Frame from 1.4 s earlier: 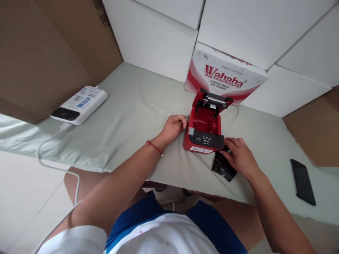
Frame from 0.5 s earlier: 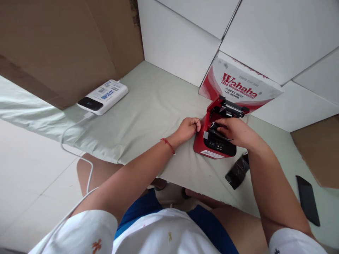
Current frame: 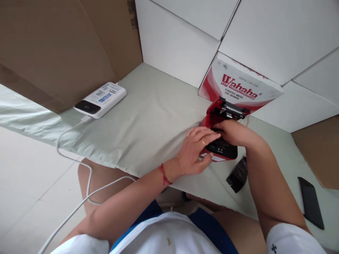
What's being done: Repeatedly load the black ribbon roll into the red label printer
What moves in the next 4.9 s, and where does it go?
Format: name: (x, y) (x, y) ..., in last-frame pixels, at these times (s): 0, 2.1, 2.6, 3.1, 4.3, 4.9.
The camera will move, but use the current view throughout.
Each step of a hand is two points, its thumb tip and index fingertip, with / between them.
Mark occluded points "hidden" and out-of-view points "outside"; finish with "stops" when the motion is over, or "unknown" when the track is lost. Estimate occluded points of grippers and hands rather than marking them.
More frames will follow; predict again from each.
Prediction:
black ribbon roll: hidden hidden hidden (273, 142) (237, 155) (237, 155)
black ribbon roll: (240, 171) (240, 171) (240, 171) (240, 171) (262, 169) (215, 138)
left hand: (211, 152)/(221, 140) (203, 136)/(198, 110) (206, 136)/(199, 113) (205, 135)/(201, 112) (207, 135)/(206, 118) (206, 135)/(205, 118)
right hand: (217, 133)/(213, 135) (227, 144)/(222, 143) unknown

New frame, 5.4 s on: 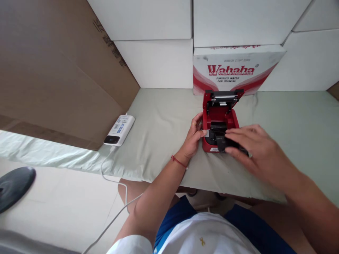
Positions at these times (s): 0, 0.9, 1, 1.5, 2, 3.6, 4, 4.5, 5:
red label printer with hinged lid: (220, 126) (229, 124) (226, 123) (223, 125) stops
black ribbon roll: (243, 137) (243, 137) (243, 137) (243, 137) (243, 137) (243, 137) (243, 137) (246, 133) (235, 129)
black ribbon roll: (219, 129) (239, 138) (241, 138) (237, 136) (241, 137) (286, 131) (271, 148) (248, 159) (248, 159)
left hand: (206, 131)/(203, 113) (238, 102)/(226, 117) (233, 113)/(226, 120) (223, 124)/(223, 123) (205, 134)/(200, 108) (208, 133)/(203, 108) stops
right hand: (227, 146)/(220, 134) (236, 148)/(226, 145) (236, 148)/(227, 145) (236, 151)/(228, 145) (240, 148)/(232, 144) (331, 130)/(332, 121) (262, 150)/(256, 151) (242, 130)/(235, 124) unknown

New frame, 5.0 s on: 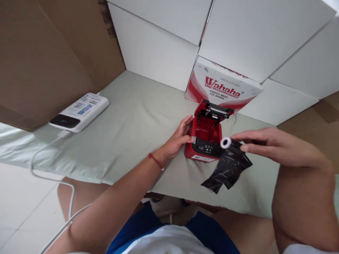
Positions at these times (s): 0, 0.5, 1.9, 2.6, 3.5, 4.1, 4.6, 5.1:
black ribbon roll: (216, 141) (207, 135) hidden hidden (206, 135) (246, 147) (243, 161) (240, 165)
left hand: (193, 139)/(193, 114) (194, 140)/(194, 114) (205, 160)/(211, 147) (197, 141)/(197, 122) (195, 140)/(189, 112) (194, 140)/(190, 113) (194, 141)/(193, 116) (195, 140)/(196, 119)

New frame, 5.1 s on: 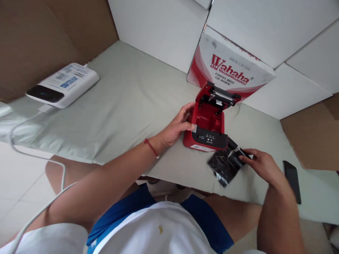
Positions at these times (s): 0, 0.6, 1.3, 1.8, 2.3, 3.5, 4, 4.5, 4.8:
black ribbon roll: (238, 157) (212, 121) (204, 127) (209, 128) (214, 136) (213, 140) (210, 121) (242, 145) (253, 152)
left hand: (195, 128)/(198, 105) (196, 127)/(198, 104) (197, 127)/(199, 104) (195, 95)/(194, 81) unknown
right hand: (241, 154)/(241, 154) (214, 123)/(209, 118) (217, 137)/(216, 122) (219, 150)/(217, 142) (217, 153)/(219, 147) (219, 151)/(215, 147) (234, 123)/(231, 119) (322, 126)/(329, 116) (264, 165)/(256, 160)

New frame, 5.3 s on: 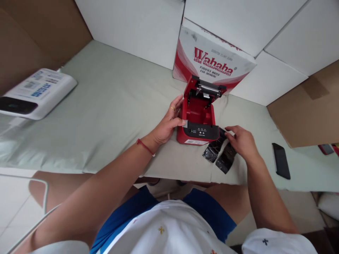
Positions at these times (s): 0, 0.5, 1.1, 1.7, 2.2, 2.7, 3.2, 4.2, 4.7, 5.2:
black ribbon roll: (219, 138) (226, 144) (200, 120) (197, 121) (197, 123) (199, 125) (203, 133) (206, 116) (198, 115) (243, 139)
left hand: (185, 123)/(184, 95) (185, 124)/(187, 96) (187, 124)/(186, 94) (188, 122)/(186, 94) (177, 81)/(180, 74) (197, 72)/(198, 91) (186, 120)/(194, 122) (187, 127)/(183, 93) (186, 126)/(183, 96) (168, 117)/(168, 117)
right hand: (228, 132)/(224, 129) (223, 146)/(219, 145) (199, 119)/(195, 118) (205, 143)/(202, 117) (211, 142)/(205, 138) (217, 145)/(211, 142) (217, 148)/(208, 146) (205, 133)/(217, 110) (217, 102)/(216, 102) (281, 115)/(287, 104)

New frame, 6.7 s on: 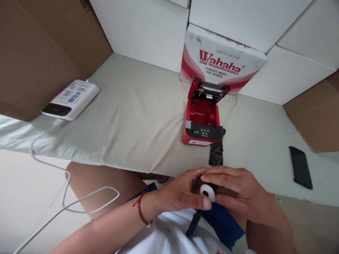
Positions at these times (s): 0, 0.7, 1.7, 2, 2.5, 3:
black ribbon roll: (208, 192) (216, 117) (204, 117) (204, 117) hidden hidden
left hand: (217, 205)/(228, 183) (175, 113)/(182, 119) (199, 146)/(208, 149) (199, 146)/(209, 149) (185, 125)/(190, 98) (188, 124)/(189, 99)
right hand: (210, 197)/(196, 179) (220, 119)/(211, 113) (211, 106)/(206, 109) (212, 96)/(206, 88) (215, 120)/(208, 125) unknown

